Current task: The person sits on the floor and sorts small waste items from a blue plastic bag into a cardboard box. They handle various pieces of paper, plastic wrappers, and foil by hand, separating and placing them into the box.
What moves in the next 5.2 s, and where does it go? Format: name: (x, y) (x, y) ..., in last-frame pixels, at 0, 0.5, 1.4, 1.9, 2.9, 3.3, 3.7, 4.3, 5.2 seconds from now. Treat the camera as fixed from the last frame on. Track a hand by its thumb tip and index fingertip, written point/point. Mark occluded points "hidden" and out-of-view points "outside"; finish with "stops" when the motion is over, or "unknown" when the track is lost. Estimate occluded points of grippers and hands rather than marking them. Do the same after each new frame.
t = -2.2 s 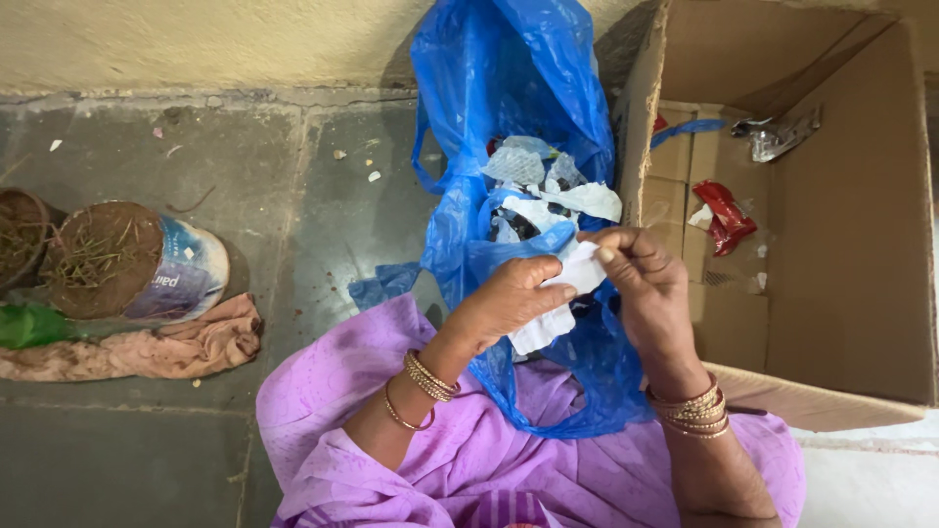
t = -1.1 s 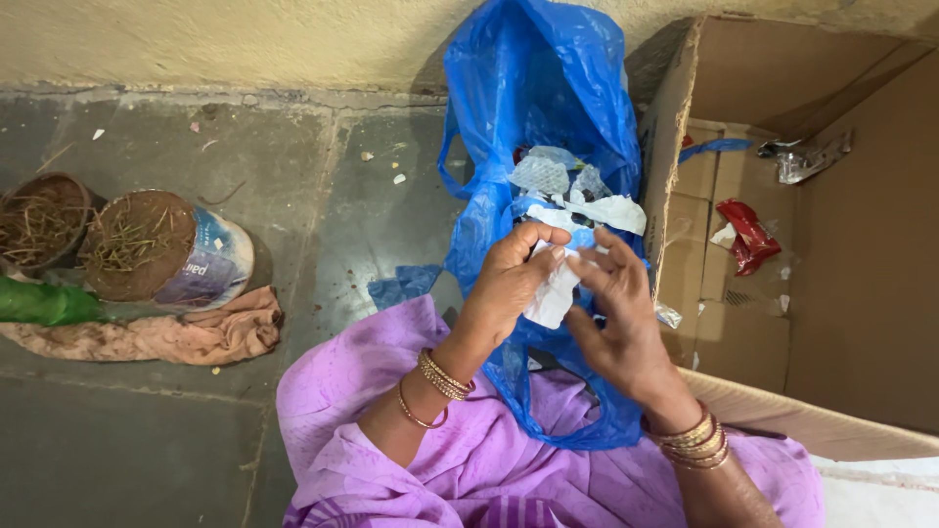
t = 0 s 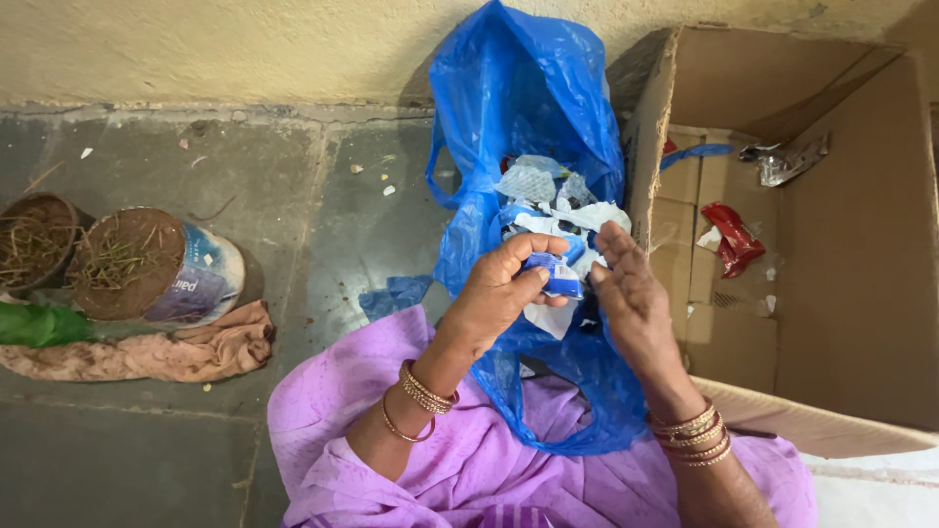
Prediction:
white paper piece: (552, 315) (552, 315) (552, 315) (552, 315) (552, 315) (543, 273) (527, 262) (531, 298) (531, 298)
small blue and white wrapper: (555, 276) (558, 267) (569, 284) (543, 237) (532, 183) (532, 183) (532, 183) (532, 183) hidden
left hand: (548, 272)/(564, 247) (551, 273)/(561, 232) (544, 267)/(538, 257) (514, 248)/(533, 221) (540, 273)/(552, 232) (564, 346)/(579, 316) (565, 311)/(545, 288) (626, 232)/(638, 173) (723, 203)/(722, 181)
right hand: (597, 273)/(607, 229) (588, 279)/(583, 274) (597, 286)/(590, 283) (589, 277)/(601, 226) (611, 269)/(612, 260) (658, 253)/(670, 223) (699, 249)/(695, 232) (873, 255)/(860, 239) outside

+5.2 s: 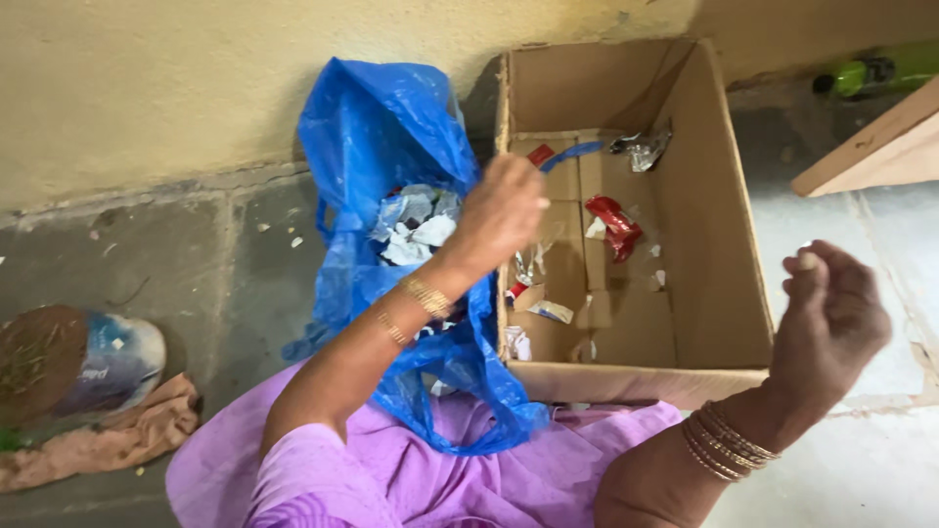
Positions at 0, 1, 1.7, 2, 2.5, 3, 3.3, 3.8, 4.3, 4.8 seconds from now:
crumpled red wrapper: (615, 227) (615, 227) (615, 227) (615, 227) (615, 227) (615, 227) (626, 319) (577, 280) (502, 218) hidden
blue plastic strip: (569, 153) (569, 153) (569, 153) (569, 153) hidden hidden hidden hidden (515, 264) (354, 294)
silver foil wrapper: (646, 150) (646, 150) (646, 150) (638, 145) (536, 182) (529, 305) (588, 296) (600, 316) (516, 212) hidden
small red sachet: (540, 154) (540, 154) (540, 154) (540, 154) hidden hidden hidden hidden hidden (365, 249)
open cardboard box: (624, 227) (608, 217) (601, 220) (592, 217) (592, 233) (593, 233) (587, 233) (596, 232) (621, 260) (624, 233)
left hand: (540, 203)/(536, 185) (625, 263)/(643, 223) (630, 173)/(646, 148) (636, 173)/(636, 151) (530, 211)/(524, 193) (561, 367)/(559, 345) (603, 356)/(601, 310) (665, 362)/(666, 353) (510, 244)/(516, 237) (379, 272)/(379, 265)
right hand: (809, 258)/(810, 250) (748, 296)/(772, 276) (742, 299)/(772, 268) (736, 303)/(767, 259) (727, 293)/(761, 257) (727, 295)/(760, 263) (724, 293)/(755, 261) (728, 293)/(750, 260) (685, 286)/(703, 265) (466, 281)/(459, 257)

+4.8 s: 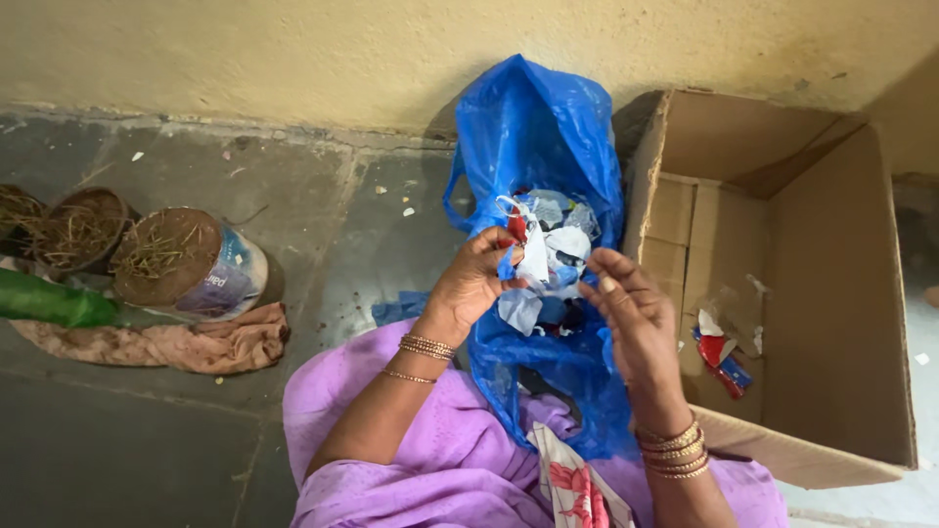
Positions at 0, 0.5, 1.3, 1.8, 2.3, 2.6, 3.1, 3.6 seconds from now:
crumpled red wrapper: hidden hidden (546, 254) (620, 242) (554, 293) (563, 325) stops
blue plastic strip: (508, 265) (488, 256) (479, 263) (462, 262) (478, 268) (504, 296) (524, 317) (527, 318)
small red sachet: (516, 226) (510, 218) (511, 219) (502, 211) (513, 218) (524, 238) (535, 246) (536, 248)
torn white scrap: (534, 254) (525, 247) (522, 246) (511, 246) (522, 253) (540, 276) (550, 295) (568, 293)
left hand: (513, 251)/(511, 245) (507, 245)/(509, 233) (506, 248)/(509, 241) (495, 245)/(495, 236) (505, 251)/(505, 244) (526, 274)/(522, 268) (542, 293)/(535, 282) (544, 294)/(537, 284)
right hand: (610, 281)/(601, 257) (552, 303)/(547, 266) (568, 286)/(561, 275) (640, 274)/(634, 266) (585, 296)/(607, 250) (612, 281)/(595, 264) (566, 302)/(560, 282) (586, 285)/(578, 284)

